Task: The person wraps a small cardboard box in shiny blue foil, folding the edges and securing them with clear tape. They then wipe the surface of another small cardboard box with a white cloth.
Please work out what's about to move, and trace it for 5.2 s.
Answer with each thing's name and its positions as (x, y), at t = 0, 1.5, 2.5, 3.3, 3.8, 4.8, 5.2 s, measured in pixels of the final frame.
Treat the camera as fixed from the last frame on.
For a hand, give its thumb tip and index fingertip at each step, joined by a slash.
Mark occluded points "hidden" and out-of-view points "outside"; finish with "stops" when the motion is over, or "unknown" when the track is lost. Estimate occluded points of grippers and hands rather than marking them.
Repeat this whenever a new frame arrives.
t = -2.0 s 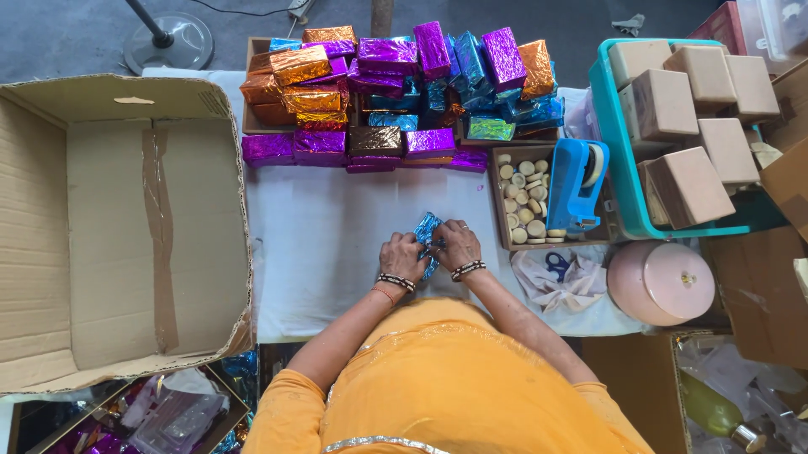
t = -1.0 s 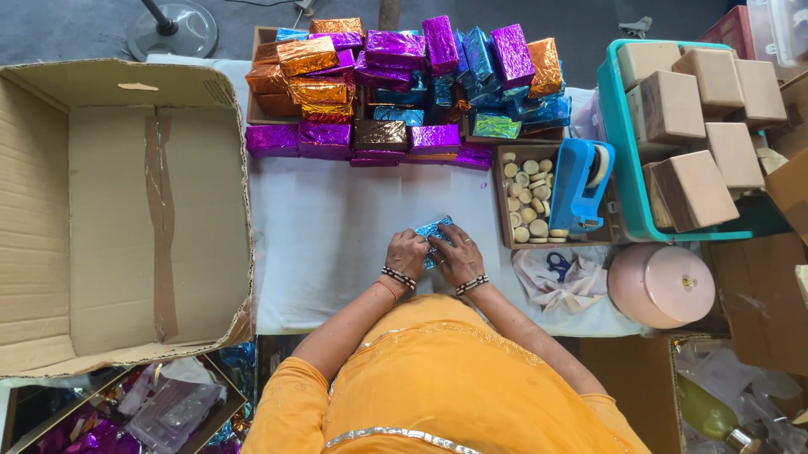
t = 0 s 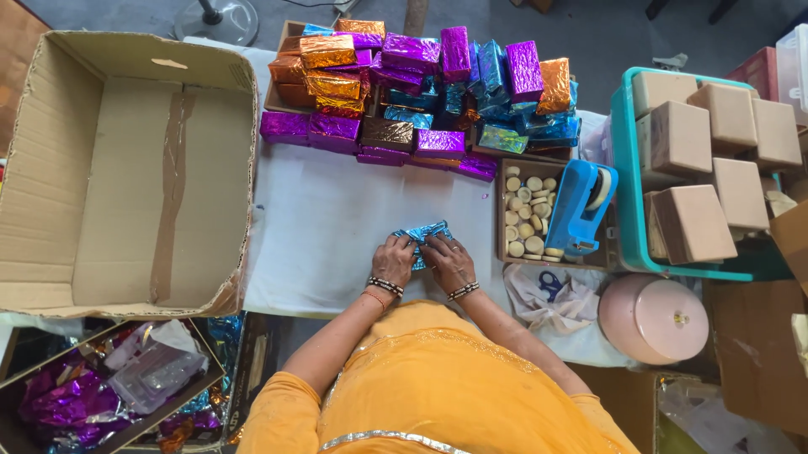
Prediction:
right hand: (430, 260)/(422, 246) (687, 320)/(688, 321) (583, 236)/(586, 238) (583, 232)/(581, 238) (582, 256)/(579, 260) (575, 275)/(577, 277) (523, 269)/(523, 267)

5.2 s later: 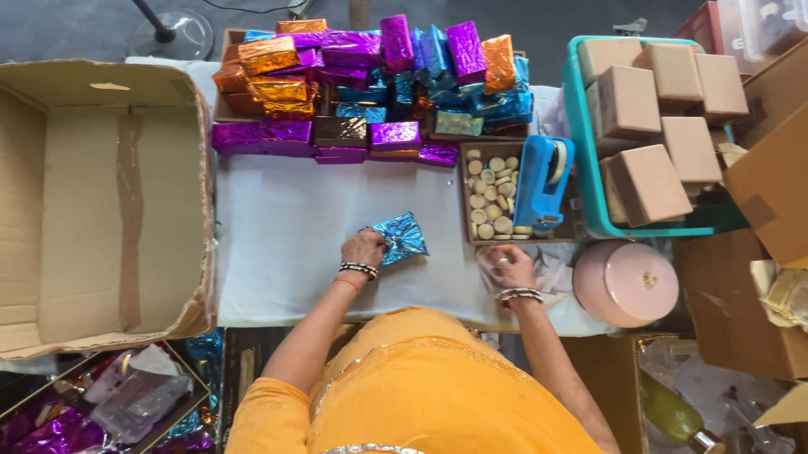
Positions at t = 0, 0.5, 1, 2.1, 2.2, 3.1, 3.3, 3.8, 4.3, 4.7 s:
blue foil-wrapped box: (399, 238) (393, 241) (392, 240) (389, 239) (389, 238) (389, 231) (388, 261) stops
left hand: (383, 245)/(382, 244) (387, 248)/(381, 242) (385, 246)/(383, 230) (377, 244)/(378, 245) (378, 252)/(376, 247) (381, 251)/(373, 231) (365, 248)/(375, 262) (372, 262)/(377, 262) (368, 257)/(373, 253) (373, 265)/(369, 257)
right hand: (494, 250)/(494, 249) (387, 246)/(396, 250) (388, 245)/(397, 249) (387, 254)/(403, 255) (387, 253)/(403, 254) (444, 273)/(445, 274) (434, 274)/(443, 255) (414, 267)/(418, 250) (416, 254)/(416, 254) (416, 259)/(419, 255)

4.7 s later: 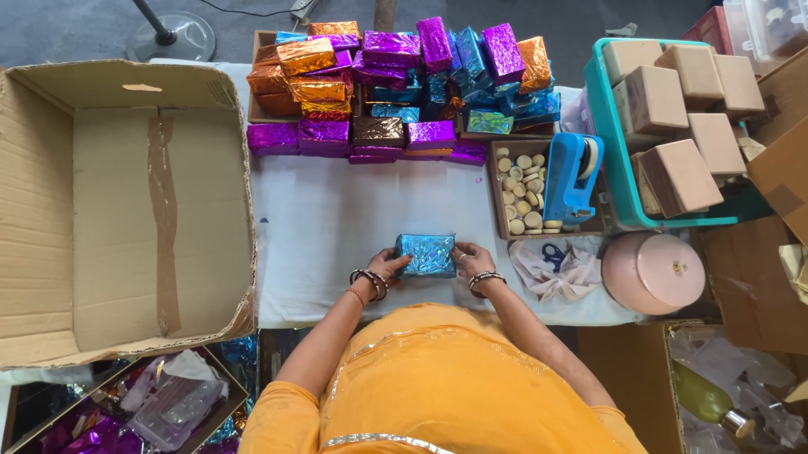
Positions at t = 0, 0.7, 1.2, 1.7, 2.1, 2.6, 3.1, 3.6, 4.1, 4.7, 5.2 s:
blue foil-wrapped box: (425, 255) (295, 198) (279, 199) (271, 190) stops
small brown cardboard box: (680, 178) (680, 178) (680, 178) (680, 178) (680, 178) (680, 178) (664, 171) (631, 178) (435, 247) (428, 248) (406, 267)
left hand: (410, 256)/(402, 250) (300, 214)/(297, 218) (309, 219)/(253, 209) (306, 209)/(251, 201) (331, 251)/(294, 234) (366, 279)/(348, 251) (367, 279)/(350, 251) (367, 278)/(349, 251) (368, 276)/(350, 248) (363, 262)/(350, 248) (381, 245)/(416, 254)
right hand: (452, 249)/(453, 245) (468, 265)/(467, 261) (465, 266)/(465, 261) (464, 268)/(466, 262) (457, 267)/(462, 262) (527, 218)/(527, 218) (636, 195)/(690, 170) (617, 196)/(649, 190) (436, 277)/(447, 240) (430, 276)/(447, 231) (439, 282)/(409, 250)

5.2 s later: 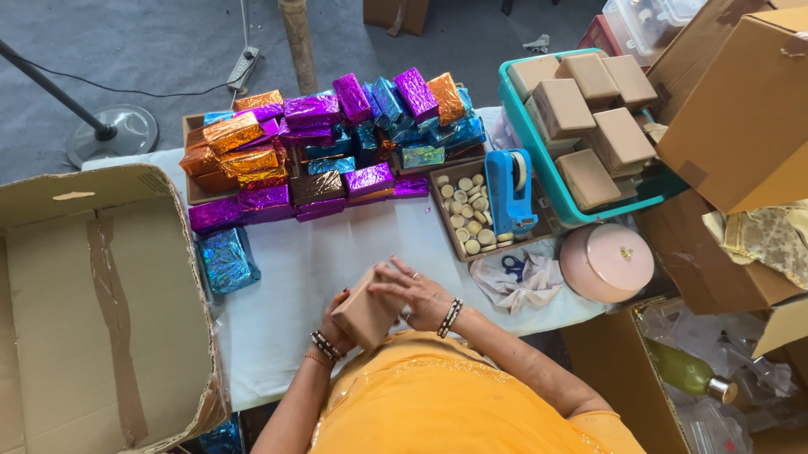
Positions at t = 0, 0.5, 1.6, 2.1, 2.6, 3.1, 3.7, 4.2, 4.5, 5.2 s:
small brown cardboard box: (370, 306) (393, 291) (404, 263) (405, 285) (417, 279) (405, 280) (399, 293) (412, 288) stops
white cloth: (516, 281) (516, 281) (516, 281) (516, 281) (513, 276) (436, 257) (411, 263) (445, 284) stops
left hand: (345, 289)/(382, 290) (388, 290)/(367, 260) (328, 279)/(342, 273) (332, 283)/(340, 280) (402, 306)/(393, 253) (400, 313)/(378, 268) (399, 320)/(377, 277) (402, 319)/(378, 275) (402, 321)/(378, 284) (406, 315)/(379, 281)
right hand: (408, 313)/(371, 289) (394, 307)/(398, 266) (415, 287)/(427, 242) (424, 301)/(415, 274) (503, 299)/(520, 280) (451, 277)/(451, 258) (414, 269)/(412, 252) (456, 286)/(451, 274) stops

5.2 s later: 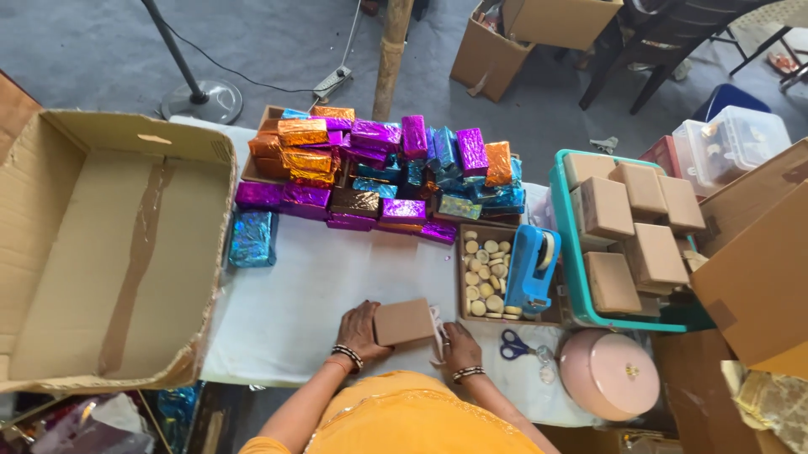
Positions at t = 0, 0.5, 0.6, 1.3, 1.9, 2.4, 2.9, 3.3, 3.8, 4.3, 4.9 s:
small brown cardboard box: (404, 323) (374, 308) (391, 305) (391, 298) (377, 298) (388, 297) (373, 299) (373, 299) (381, 295) (393, 296) (378, 297)
white cloth: (437, 329) (375, 286) (363, 287) (363, 277) (401, 256) (341, 284) (388, 257) (383, 262) (406, 267) (347, 270) (391, 248)
left hand: (391, 346)/(377, 303) (373, 332)/(358, 286) (369, 322)/(371, 289) (365, 315)/(357, 277) (373, 324)/(358, 278) (366, 316)/(361, 281) (371, 322)/(357, 278) (372, 318)/(355, 276) (371, 322)/(356, 278) (369, 316)/(361, 289) (371, 322)/(357, 278)
right hand: (447, 338)/(444, 325) (369, 310)/(375, 287) (357, 316)/(361, 289) (348, 313)/(357, 285) (403, 275)/(411, 268) (342, 313)/(338, 290) (396, 286)/(404, 266) (368, 298)/(374, 274) (419, 282)/(421, 275) (352, 294)/(354, 271) (403, 272)/(408, 271)

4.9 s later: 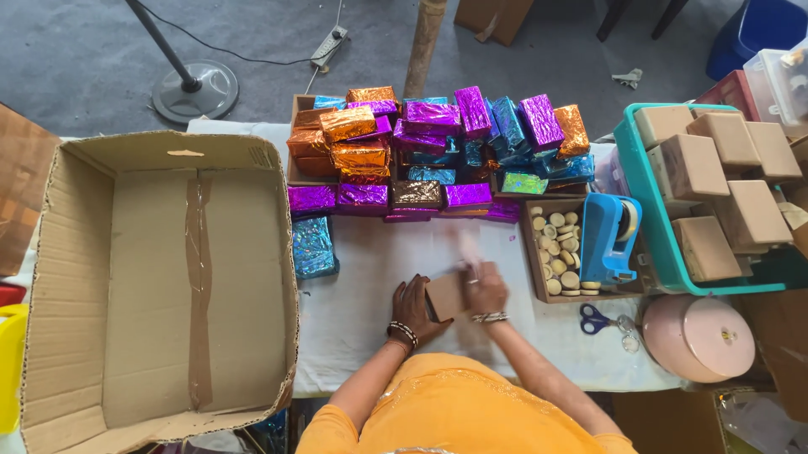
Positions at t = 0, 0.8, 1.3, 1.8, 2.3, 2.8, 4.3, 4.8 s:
white cloth: (468, 248) (461, 249) (439, 266) (413, 290) (455, 260) (466, 277) (438, 290) (425, 292)
left hand: (449, 322)/(426, 280) (448, 323)/(425, 281) (447, 322)/(422, 279) (446, 321)/(426, 281) (448, 322)/(425, 279) (448, 321)/(425, 278) (427, 295)/(430, 298) (445, 321)/(437, 304)
right hand: (471, 265)/(474, 263) (471, 271)/(476, 256) (442, 277)/(447, 260) (434, 308)/(423, 289) (465, 269)/(471, 258) (477, 300)/(476, 283) (441, 306)/(441, 282) (436, 307)/(433, 288)

